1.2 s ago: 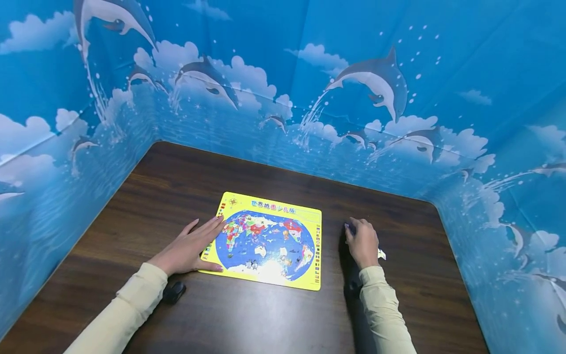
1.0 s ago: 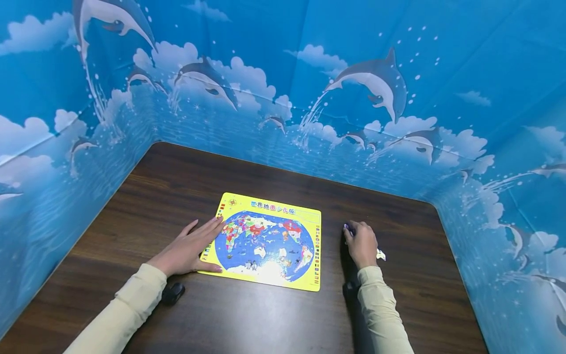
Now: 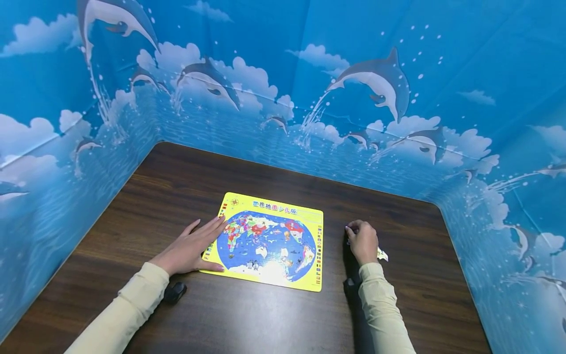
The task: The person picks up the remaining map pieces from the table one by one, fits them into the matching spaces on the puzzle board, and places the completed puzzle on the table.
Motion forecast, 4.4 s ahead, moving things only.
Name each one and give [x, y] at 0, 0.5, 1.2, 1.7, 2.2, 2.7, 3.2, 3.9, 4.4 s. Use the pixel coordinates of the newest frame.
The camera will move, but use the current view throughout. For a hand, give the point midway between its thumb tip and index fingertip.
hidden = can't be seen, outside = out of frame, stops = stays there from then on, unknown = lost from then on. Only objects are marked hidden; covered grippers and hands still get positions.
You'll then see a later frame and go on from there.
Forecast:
tiny pink map piece: [347, 227] [347, 228] [333, 229] [308, 226] [284, 226] stops
right hand: [342, 228] [341, 229] [328, 228] [303, 225] [281, 225] [277, 225] stops

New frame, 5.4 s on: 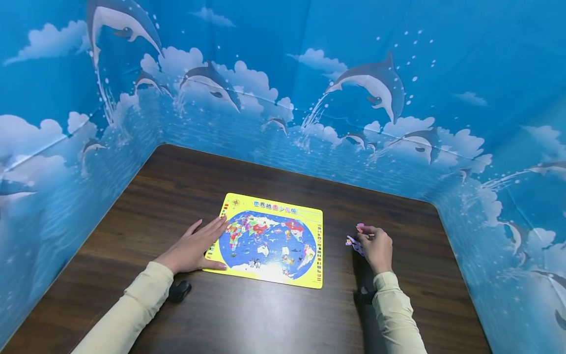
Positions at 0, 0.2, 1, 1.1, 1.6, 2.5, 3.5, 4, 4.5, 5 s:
large red-pink map piece: [363, 228] [364, 229] [364, 229] [365, 229] [366, 216] [301, 220] [294, 223] stops
right hand: [353, 232] [362, 230] [359, 230] [359, 229] [359, 218] [302, 221] [295, 224] [295, 222] [290, 225] [305, 223]

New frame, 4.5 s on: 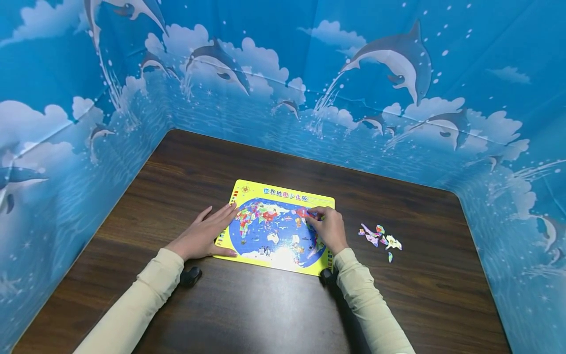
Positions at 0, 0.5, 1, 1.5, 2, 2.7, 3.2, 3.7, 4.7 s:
medium pale pink map piece: [371, 239] [371, 239] [371, 239] [371, 238] [372, 239] [344, 230] [312, 220] stops
right hand: [300, 215] [316, 212] [368, 239] [369, 240] [368, 242] [338, 230] [307, 220] [304, 220] [302, 221]

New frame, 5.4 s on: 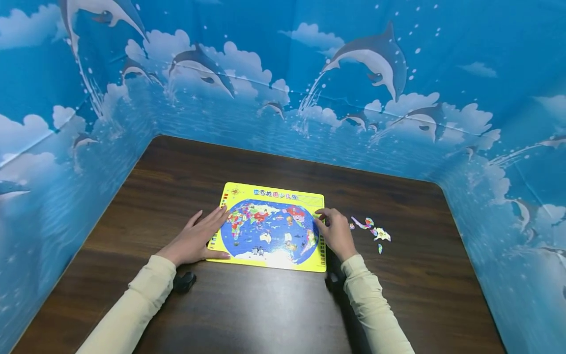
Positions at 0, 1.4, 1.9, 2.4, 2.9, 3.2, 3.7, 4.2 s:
small multicolored map piece: [352, 226] [352, 226] [351, 226] [352, 226] [353, 225] [351, 227] [348, 227] [340, 226]
right hand: [309, 217] [355, 226] [346, 224] [346, 225] [346, 226] [345, 228] [343, 227] [334, 225]

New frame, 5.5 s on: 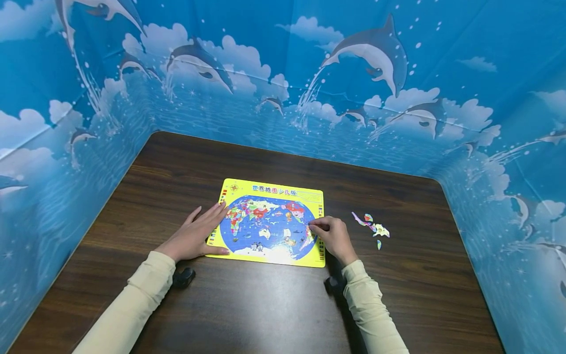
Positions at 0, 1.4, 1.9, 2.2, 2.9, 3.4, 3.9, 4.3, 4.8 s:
small green map piece: [378, 245] [378, 245] [378, 245] [378, 245] [379, 242] [379, 240] [381, 240] [377, 235] [340, 230]
right hand: [303, 227] [302, 227] [304, 226] [306, 226] [339, 224] [375, 239] [376, 240] [372, 238] [336, 224]

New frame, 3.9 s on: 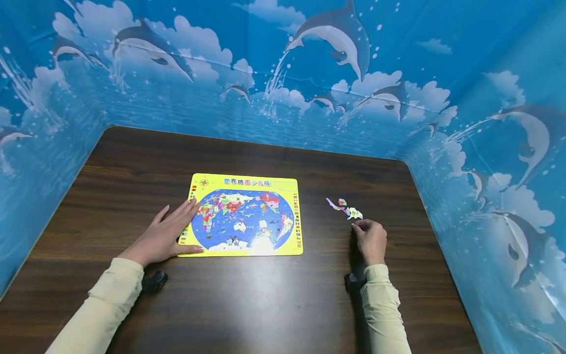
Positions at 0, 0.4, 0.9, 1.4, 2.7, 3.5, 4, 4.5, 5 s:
small green map piece: [354, 225] [350, 221] [314, 218] [281, 211] [274, 209] stops
right hand: [349, 225] [345, 223] [310, 213] [278, 209] [270, 212] [270, 209] [272, 210] [272, 207] [320, 199]

